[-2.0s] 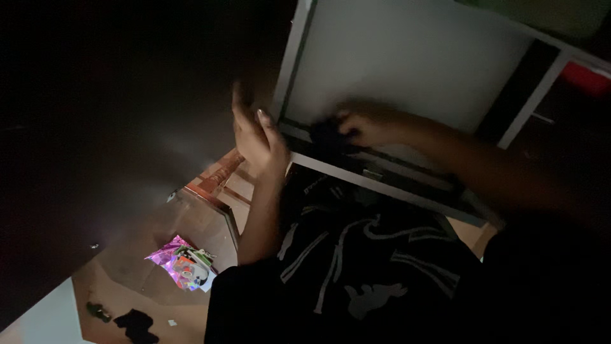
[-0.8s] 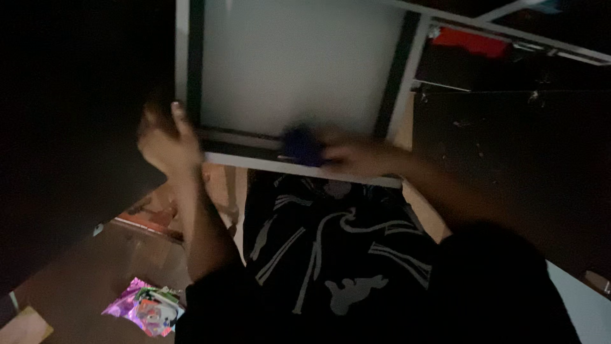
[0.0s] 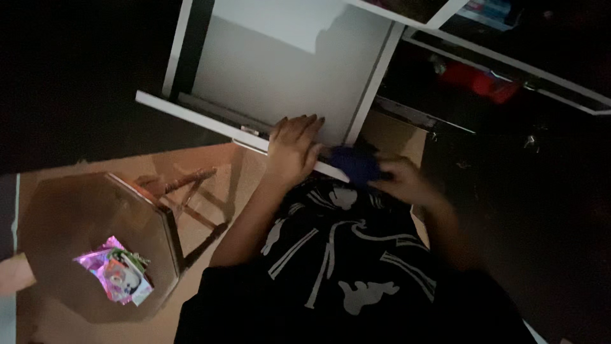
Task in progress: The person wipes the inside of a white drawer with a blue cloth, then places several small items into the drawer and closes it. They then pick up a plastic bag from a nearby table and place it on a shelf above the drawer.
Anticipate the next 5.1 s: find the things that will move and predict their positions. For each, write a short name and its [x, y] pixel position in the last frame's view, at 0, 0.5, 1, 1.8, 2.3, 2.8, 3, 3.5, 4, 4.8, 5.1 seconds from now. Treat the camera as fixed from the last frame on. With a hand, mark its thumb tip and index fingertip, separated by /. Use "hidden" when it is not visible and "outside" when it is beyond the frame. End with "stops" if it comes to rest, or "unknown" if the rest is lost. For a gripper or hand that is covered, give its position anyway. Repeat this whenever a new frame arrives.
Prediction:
blue cloth: [355, 164] [342, 123] [434, 83] [414, 126] [281, 138] [434, 158] [406, 122] [250, 126] [250, 117] [218, 110] [231, 123]
left hand: [322, 143]/[321, 118] [319, 140]/[312, 115] [320, 139]/[315, 115] [311, 77]/[309, 89] [242, 138]/[243, 134] [263, 147]/[256, 138] [246, 131]/[231, 116] [244, 119]/[231, 94] [238, 121]/[234, 98] [185, 92]/[182, 80] [185, 88]/[179, 78]
right hand: [368, 180]/[361, 172] [364, 150]/[362, 138] [435, 98]/[453, 72] [404, 142]/[423, 117] [300, 150]/[295, 144] [430, 158]/[420, 139] [393, 131]/[404, 116] [270, 124]/[241, 103] [274, 131]/[247, 110] [231, 128]/[224, 114] [214, 120]/[207, 104]

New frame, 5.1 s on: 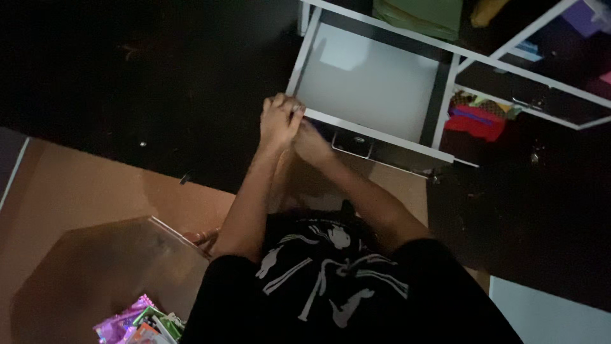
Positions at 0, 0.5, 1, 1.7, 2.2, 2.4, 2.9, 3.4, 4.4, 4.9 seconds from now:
blue cloth: [319, 148] [338, 166] [346, 151] [417, 167] [457, 193] [436, 190] [338, 163] [302, 144] [465, 207] [350, 209]
left hand: [304, 110]/[297, 102] [309, 111]/[302, 103] [307, 111]/[297, 102] [307, 108]/[300, 101] [309, 111]/[303, 106] [307, 115]/[304, 110] [289, 112]/[275, 100] [292, 109]/[276, 99] [284, 134]/[262, 121] [336, 210]/[348, 198]
right hand: [300, 145]/[296, 131] [339, 181]/[335, 163] [339, 171]/[337, 161] [397, 175]/[399, 163] [451, 193]/[448, 184] [435, 181]/[427, 172] [344, 144]/[330, 144] [311, 123]/[297, 117] [467, 192]/[462, 195] [363, 227]/[355, 210]

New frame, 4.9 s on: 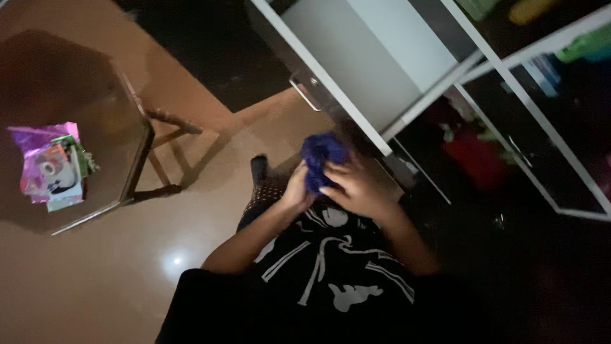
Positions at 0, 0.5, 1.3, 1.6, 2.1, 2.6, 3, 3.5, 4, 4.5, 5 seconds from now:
blue cloth: [323, 159] [320, 125] [171, 60] [166, 146] [165, 166] [131, 114] [59, 131] stops
bunch of keys: [91, 164] [91, 164] [91, 164] [91, 164] [91, 164] [91, 164] [91, 164] [94, 177] [97, 188] [92, 191] [96, 197]
left hand: [305, 162]/[321, 155] [317, 109]/[331, 107] [161, 69]/[178, 50] [165, 142]/[183, 127] [168, 173]/[175, 164] [168, 198]/[176, 196] [137, 207]/[143, 208] [142, 207]/[127, 205] [123, 211]/[121, 215] [119, 211]/[123, 217] [98, 189]/[93, 183]
right hand: [327, 185]/[325, 166] [320, 104]/[329, 88] [323, 102]/[332, 89] [259, 134]/[258, 117] [193, 156]/[186, 149] [148, 118]/[143, 100] [134, 149]/[130, 139] [143, 173]/[153, 165] [149, 183]/[147, 176] [148, 176]/[148, 176] [156, 185]/[158, 184]

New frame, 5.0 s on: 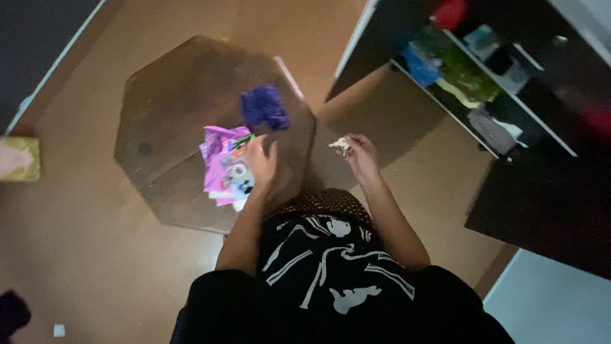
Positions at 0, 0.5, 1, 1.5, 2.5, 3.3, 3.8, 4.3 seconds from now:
bunch of keys: [341, 145] [437, 114] [504, 69] [547, 26] [561, 13] [579, 8] [550, 21] [553, 34]
left hand: [277, 146]/[267, 139] [396, 117]/[397, 117] [447, 73]/[443, 81] [476, 47]/[476, 47] [495, 42]/[495, 38] [511, 41]/[508, 36] [488, 52]/[489, 46] [497, 42]/[490, 45]
right hand: [349, 138]/[349, 137] [410, 125]/[413, 125] [452, 85]/[450, 89] [485, 51]/[492, 48] [544, 31]/[559, 8] stops

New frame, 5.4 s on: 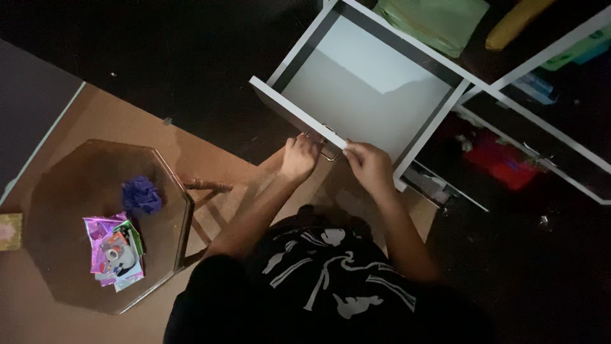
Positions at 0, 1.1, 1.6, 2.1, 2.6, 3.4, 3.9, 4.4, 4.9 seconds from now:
stack of shiny pink packets and cards: [115, 250] [115, 250] [115, 250] [122, 243] [124, 237] [113, 227] [210, 221] [380, 139] [428, 65]
bunch of keys: [316, 143] [342, 130] stops
small white tape roll: [113, 254] [113, 254] [113, 254] [109, 251] [100, 247] [64, 245] [163, 257] [380, 159] [448, 51]
left hand: [319, 149]/[315, 148] [215, 214]/[231, 212] [143, 256]/[155, 259] [163, 243]/[145, 247] [156, 238]/[151, 241] [140, 229]/[142, 224] [213, 223]/[211, 214] [362, 140]/[360, 131] [419, 63]/[413, 62]
right hand: [345, 152]/[348, 142] [250, 167]/[249, 160] [178, 225]/[194, 211] [167, 236]/[183, 214] [162, 233]/[171, 224] [146, 224]/[151, 214] [235, 221]/[249, 208] [384, 146]/[393, 134] [437, 56]/[441, 55]

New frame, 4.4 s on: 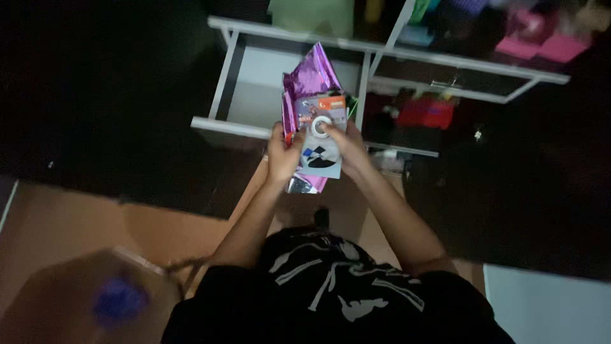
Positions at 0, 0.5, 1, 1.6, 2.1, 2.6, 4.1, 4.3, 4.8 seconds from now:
stack of shiny pink packets and cards: [316, 120] [326, 59] [330, 39] [335, 40] [329, 45] [320, 62] stops
small white tape roll: [323, 126] [339, 26] outside outside outside outside outside outside outside
left hand: [302, 131]/[297, 126] [320, 57]/[315, 59] [331, 44]/[320, 40] [337, 31]/outside [321, 9]/[314, 36] [305, 24]/[292, 21] [293, 25]/[291, 18] [285, 26]/[282, 21] [272, 46]/[253, 40]
right hand: [324, 127]/[326, 116] [331, 44]/[334, 44] [336, 27]/[344, 13] [361, 19]/[355, 6] outside [343, 5]/outside [301, 13]/[295, 4] [294, 26]/[286, 13] [272, 29]/[265, 25]

